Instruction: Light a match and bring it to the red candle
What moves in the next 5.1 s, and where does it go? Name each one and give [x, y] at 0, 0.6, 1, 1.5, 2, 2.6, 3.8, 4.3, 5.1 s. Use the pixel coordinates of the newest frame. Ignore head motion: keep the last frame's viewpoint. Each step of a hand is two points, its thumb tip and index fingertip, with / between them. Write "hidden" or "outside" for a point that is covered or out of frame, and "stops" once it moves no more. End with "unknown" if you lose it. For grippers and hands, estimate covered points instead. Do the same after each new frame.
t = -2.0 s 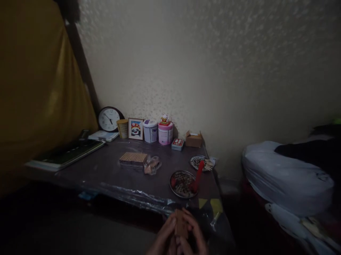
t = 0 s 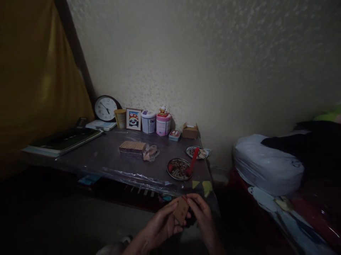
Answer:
small brown matchbox: [182, 211] [181, 211] [177, 213] [175, 215] [175, 216] [174, 212] [176, 213] [172, 208] [176, 207]
left hand: [177, 201]/[186, 199] [176, 203]/[186, 200] [176, 203]/[184, 202] [179, 202]/[184, 204] [180, 204]/[183, 204] [176, 203]/[178, 196] [179, 204]/[177, 195] [174, 200]/[173, 194] [176, 201]/[174, 200]
right hand: [188, 198]/[186, 199] [188, 199]/[187, 201] [186, 203]/[183, 206] [184, 206]/[182, 210] [184, 208]/[183, 212] [192, 202]/[187, 201] [187, 203]/[187, 205] [179, 217]/[179, 221] [183, 212]/[183, 216]

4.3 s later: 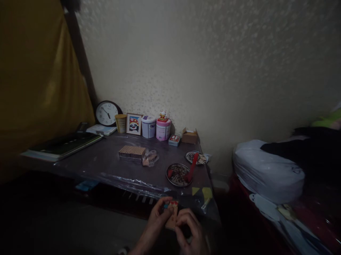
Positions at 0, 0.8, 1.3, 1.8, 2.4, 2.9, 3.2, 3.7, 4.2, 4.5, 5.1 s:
small brown matchbox: [172, 216] [175, 215] [178, 212] [178, 211] [180, 214] [180, 214] [181, 215] [181, 214] [181, 213] [180, 208] [180, 210]
wooden matchstick: hidden hidden hidden [195, 203] [194, 204] [194, 204] [194, 204] [194, 204] [195, 204] [195, 202] [188, 204]
left hand: [174, 207]/[172, 201] [175, 208]/[174, 208] [180, 220]/[180, 206] [177, 217]/[178, 205] [179, 221]/[181, 206] [179, 221]/[181, 207] [180, 222]/[182, 209] [181, 222]/[183, 209] [178, 218]/[180, 206] [178, 212]/[180, 204] [177, 212]/[178, 205]
right hand: [179, 226]/[178, 230] [182, 220]/[182, 224] [187, 216]/[188, 220] [193, 207]/[195, 197] [193, 208]/[193, 199] [192, 207]/[193, 200] [192, 207]/[193, 199] [192, 206]/[193, 200] [194, 205]/[194, 202] [199, 201]/[196, 202] [194, 211]/[192, 209]

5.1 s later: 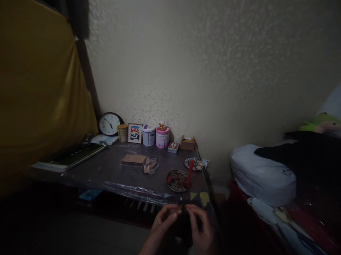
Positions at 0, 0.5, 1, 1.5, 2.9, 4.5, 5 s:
small brown matchbox: [177, 213] [177, 213] [179, 212] [180, 213] [179, 213] [159, 210] [166, 212]
wooden matchstick: [184, 207] [182, 209] [185, 210] [192, 207] [193, 211] [204, 193] [203, 185]
left hand: [175, 214]/[176, 208] [175, 215]/[176, 210] [177, 214]/[178, 209] [178, 215]/[178, 211] [178, 215]/[179, 212] [157, 210]/[160, 210] [164, 212]/[166, 214]
right hand: [190, 213]/[188, 211] [191, 216]/[187, 213] [194, 219]/[190, 214] [199, 212]/[197, 212] [198, 220]/[194, 216] [209, 195]/[207, 196] [209, 187]/[208, 188]

